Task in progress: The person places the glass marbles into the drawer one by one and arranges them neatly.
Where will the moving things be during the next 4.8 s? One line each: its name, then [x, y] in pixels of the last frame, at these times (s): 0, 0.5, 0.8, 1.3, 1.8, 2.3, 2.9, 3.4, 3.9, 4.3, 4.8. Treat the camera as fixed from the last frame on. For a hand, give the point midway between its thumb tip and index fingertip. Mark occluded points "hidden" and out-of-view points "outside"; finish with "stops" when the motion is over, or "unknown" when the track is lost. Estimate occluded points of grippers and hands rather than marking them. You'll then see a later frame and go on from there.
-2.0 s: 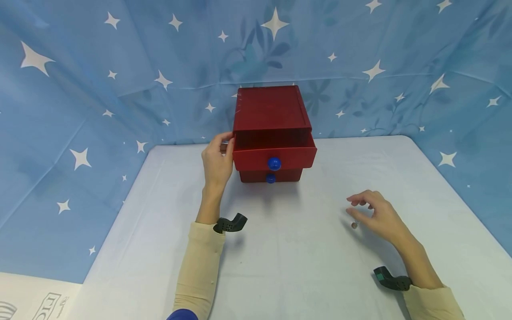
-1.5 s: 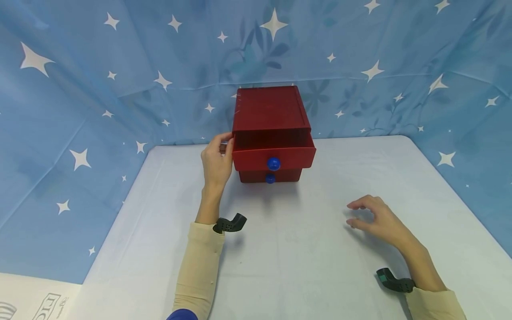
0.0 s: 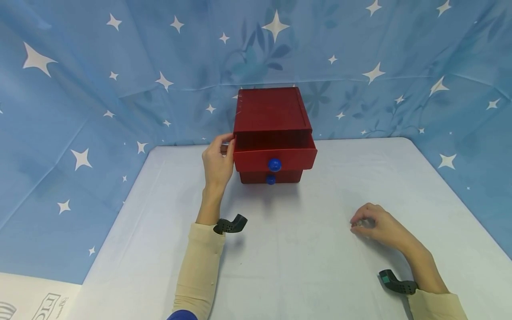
small brownish glass marble: [354, 225] [353, 225] [353, 225] [352, 224] [351, 223] [349, 220] [348, 218] stops
right hand: [357, 229] [357, 229] [357, 229] [356, 228] [356, 226] [354, 224] [354, 222] stops

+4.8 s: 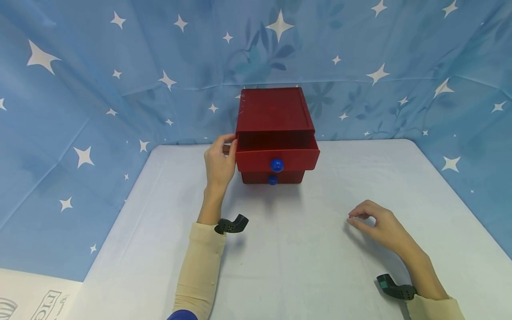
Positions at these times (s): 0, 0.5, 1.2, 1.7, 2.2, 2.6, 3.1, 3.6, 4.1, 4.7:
small brownish glass marble: [350, 218] [348, 218] [347, 217] [346, 216] [346, 215] [341, 212] [334, 203] [328, 196] [324, 191] [321, 182]
right hand: [355, 221] [354, 221] [352, 220] [351, 220] [350, 219] [346, 215] [339, 207] [333, 201] [329, 196] [326, 186]

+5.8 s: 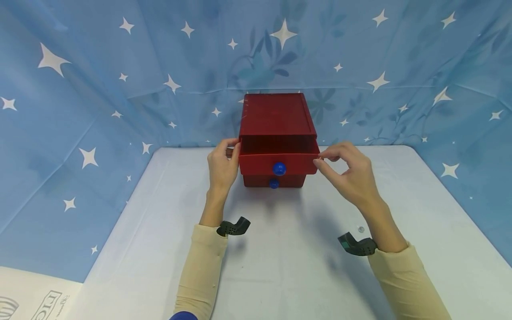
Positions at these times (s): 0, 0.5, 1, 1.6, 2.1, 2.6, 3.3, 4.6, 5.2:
small brownish glass marble: [318, 158] [314, 146] [308, 144] hidden hidden hidden hidden hidden hidden
right hand: [323, 161] [320, 147] [312, 144] [311, 145] [313, 145] [317, 147] [328, 152] [341, 170] [343, 177]

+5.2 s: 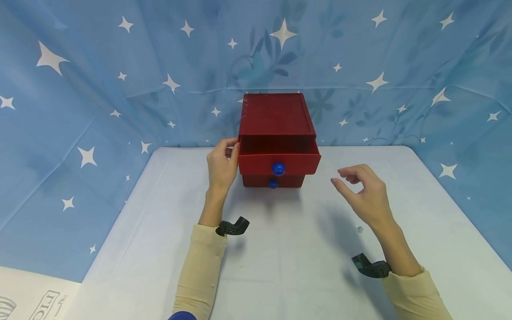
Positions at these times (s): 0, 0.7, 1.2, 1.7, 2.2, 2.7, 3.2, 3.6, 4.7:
right hand: [342, 177] [344, 188] [346, 194] [347, 199] [350, 207] [353, 212] [355, 216] [357, 221] [362, 231]

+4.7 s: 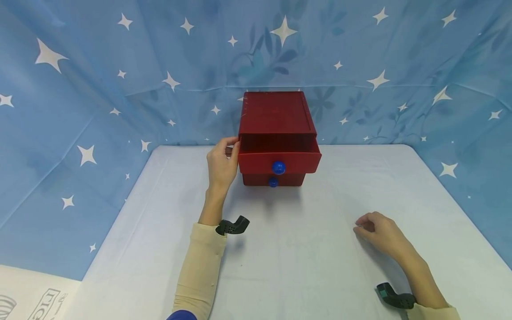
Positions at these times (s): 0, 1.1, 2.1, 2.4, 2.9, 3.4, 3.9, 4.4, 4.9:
small clear whitish glass marble: [358, 227] [357, 225] [355, 215] [356, 213] [355, 208] [354, 202] [352, 196] [350, 190] [345, 181]
right hand: [362, 229] [362, 228] [360, 217] [360, 216] [359, 211] [357, 204] [356, 199] [354, 193] [349, 184]

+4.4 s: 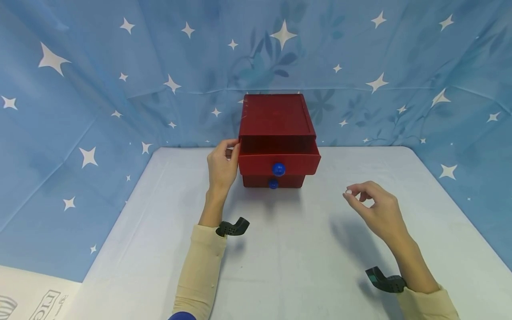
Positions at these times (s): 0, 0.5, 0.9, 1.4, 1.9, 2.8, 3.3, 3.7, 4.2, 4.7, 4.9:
small clear whitish glass marble: [349, 192] [344, 182] [340, 178] [336, 170] [331, 162] [318, 149] [312, 146] [311, 144] [309, 144] hidden hidden
right hand: [353, 195] [348, 185] [344, 180] [339, 174] [334, 164] [322, 149] [317, 146] [316, 145] [313, 146] [314, 147] [317, 148]

